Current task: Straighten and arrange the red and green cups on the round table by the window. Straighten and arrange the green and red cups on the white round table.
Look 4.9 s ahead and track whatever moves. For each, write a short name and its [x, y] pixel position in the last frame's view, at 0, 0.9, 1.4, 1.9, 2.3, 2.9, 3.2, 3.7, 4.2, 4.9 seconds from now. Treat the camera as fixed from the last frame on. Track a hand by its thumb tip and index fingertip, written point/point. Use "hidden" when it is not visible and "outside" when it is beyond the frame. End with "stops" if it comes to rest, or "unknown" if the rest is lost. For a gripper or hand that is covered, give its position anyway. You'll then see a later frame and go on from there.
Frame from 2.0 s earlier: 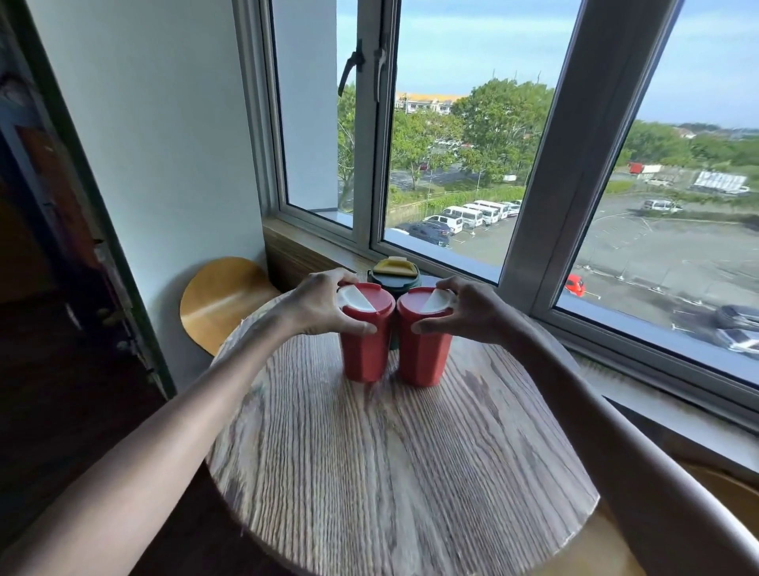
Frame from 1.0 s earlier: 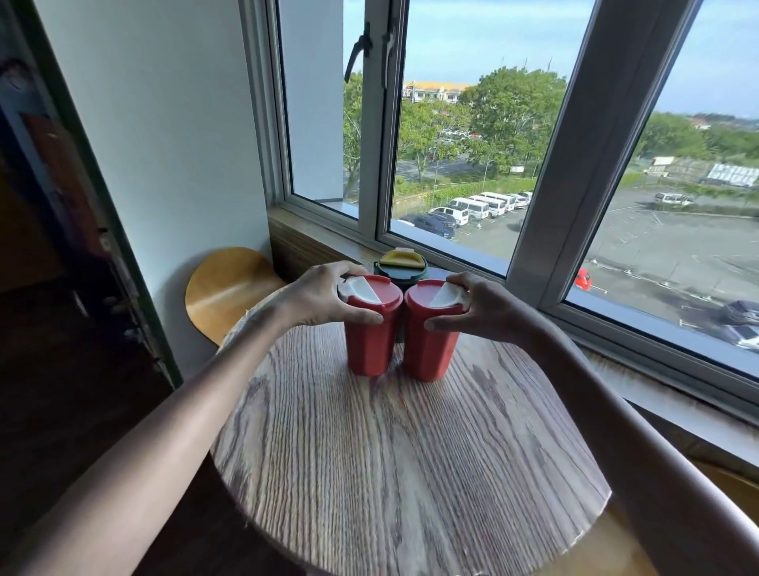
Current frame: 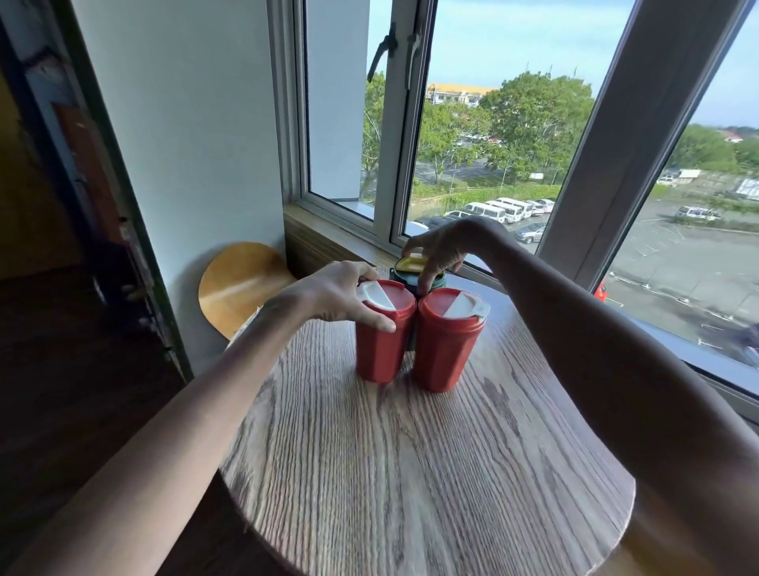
green cup with yellow lid flap: [414, 281] [410, 300] hidden hidden hidden hidden hidden hidden hidden hidden
left hand: [396, 328]/[379, 274] [355, 448]/[327, 386] outside unknown
right hand: [419, 294]/[401, 256] [426, 487]/[437, 417] outside unknown

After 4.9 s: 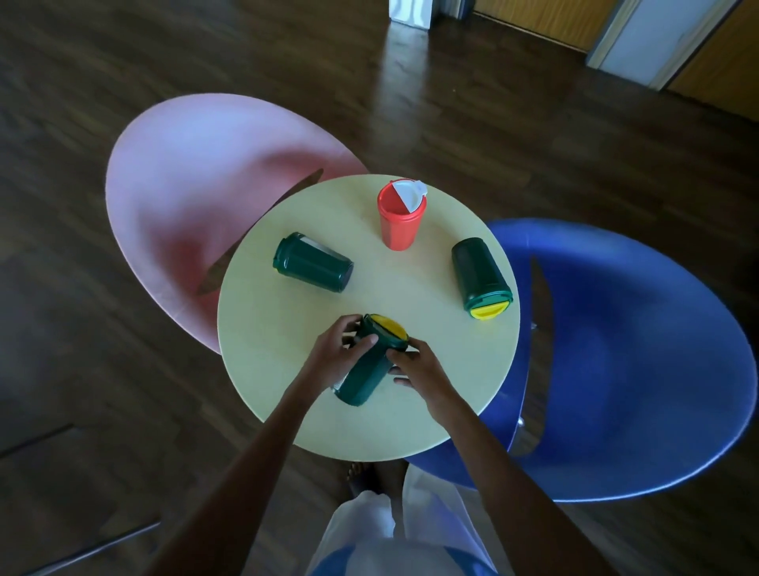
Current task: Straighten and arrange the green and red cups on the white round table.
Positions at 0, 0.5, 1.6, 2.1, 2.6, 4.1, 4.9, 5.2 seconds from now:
green cup with yellow lid flap: [371, 359] [385, 348] [382, 354] stops
green cup with yellow lid flap: [480, 278] [480, 278] [480, 278] [481, 278] [491, 272] [486, 263] stops
green cup with yellow lid flap: [313, 262] [313, 262] [313, 262] [313, 262] [313, 262] [313, 262] [308, 262] [301, 241]
left hand: [378, 336]/[365, 318] [375, 377]/[359, 330] [488, 319]/[474, 296] [487, 320]/[470, 280] [492, 289]/[477, 256] [322, 260]/[308, 257] [286, 253]/[276, 258] [280, 236]/[267, 232]
right hand: [387, 353]/[397, 343] [390, 380]/[404, 326] [527, 331]/[525, 310] [512, 311]/[506, 276] [512, 284]/[512, 254] [369, 236]/[358, 230] [296, 248]/[304, 228] [298, 232]/[306, 206]

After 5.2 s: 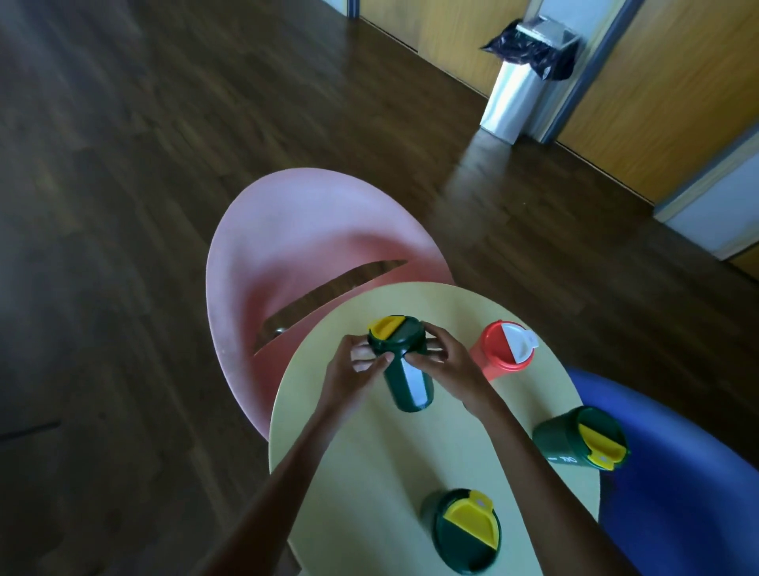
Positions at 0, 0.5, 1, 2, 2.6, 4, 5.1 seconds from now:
green cup with yellow lid flap: [461, 527] [461, 527] [461, 527] [475, 533] [473, 498] [464, 464] [467, 468]
green cup with yellow lid flap: [580, 437] [580, 437] [580, 437] [576, 437] [570, 432] [528, 474] [527, 488]
green cup with yellow lid flap: [402, 361] [412, 370] [417, 381] stops
left hand: [389, 356]/[373, 343] [404, 390]/[391, 355] [412, 410]/[396, 368] outside/[502, 493] [489, 549]/[492, 460] [467, 513]/[478, 431] [484, 521]/[463, 437]
right hand: [407, 356]/[416, 326] [413, 400]/[439, 359] [415, 414]/[441, 376] [586, 448]/[621, 421] [562, 450]/[604, 414] [523, 518]/[556, 443] [521, 531]/[548, 459]

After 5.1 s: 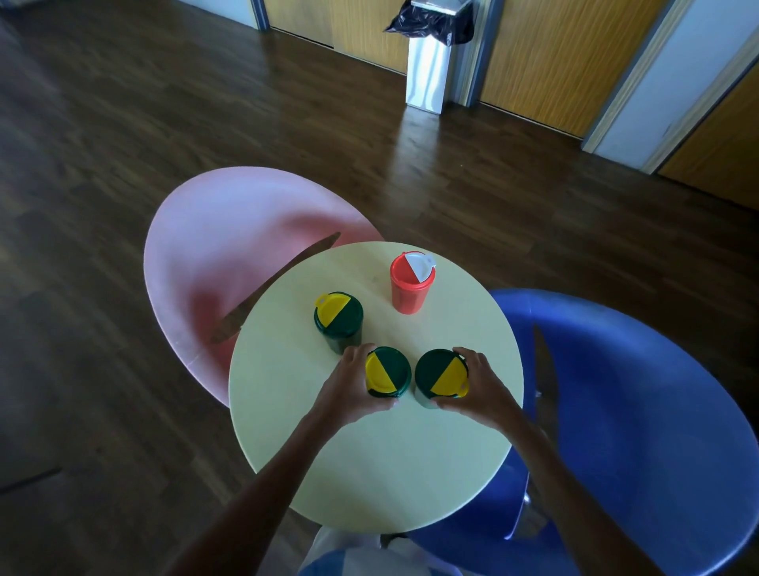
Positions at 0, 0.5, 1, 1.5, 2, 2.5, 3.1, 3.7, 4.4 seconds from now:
green cup with yellow lid flap: [339, 321] [339, 321] [346, 316] [389, 312] [398, 320] [398, 321] [391, 322] stops
red cup with white lid flap: [412, 281] [412, 281] [406, 280] [429, 314] [437, 321] stops
left hand: [398, 404]/[377, 348] [389, 367]/[354, 324] [360, 331]/[336, 286] [393, 332]/[392, 281] [412, 341]/[395, 293] [408, 342]/[393, 294] [397, 330]/[360, 282] [398, 403]/[374, 352] [400, 398]/[376, 350]
right hand: [430, 405]/[453, 350] [429, 359]/[456, 325] [395, 294]/[412, 247] [434, 338]/[424, 286] [433, 344]/[433, 293] [429, 345]/[435, 298] [450, 333]/[473, 301] [426, 399]/[456, 351] [431, 397]/[454, 351]

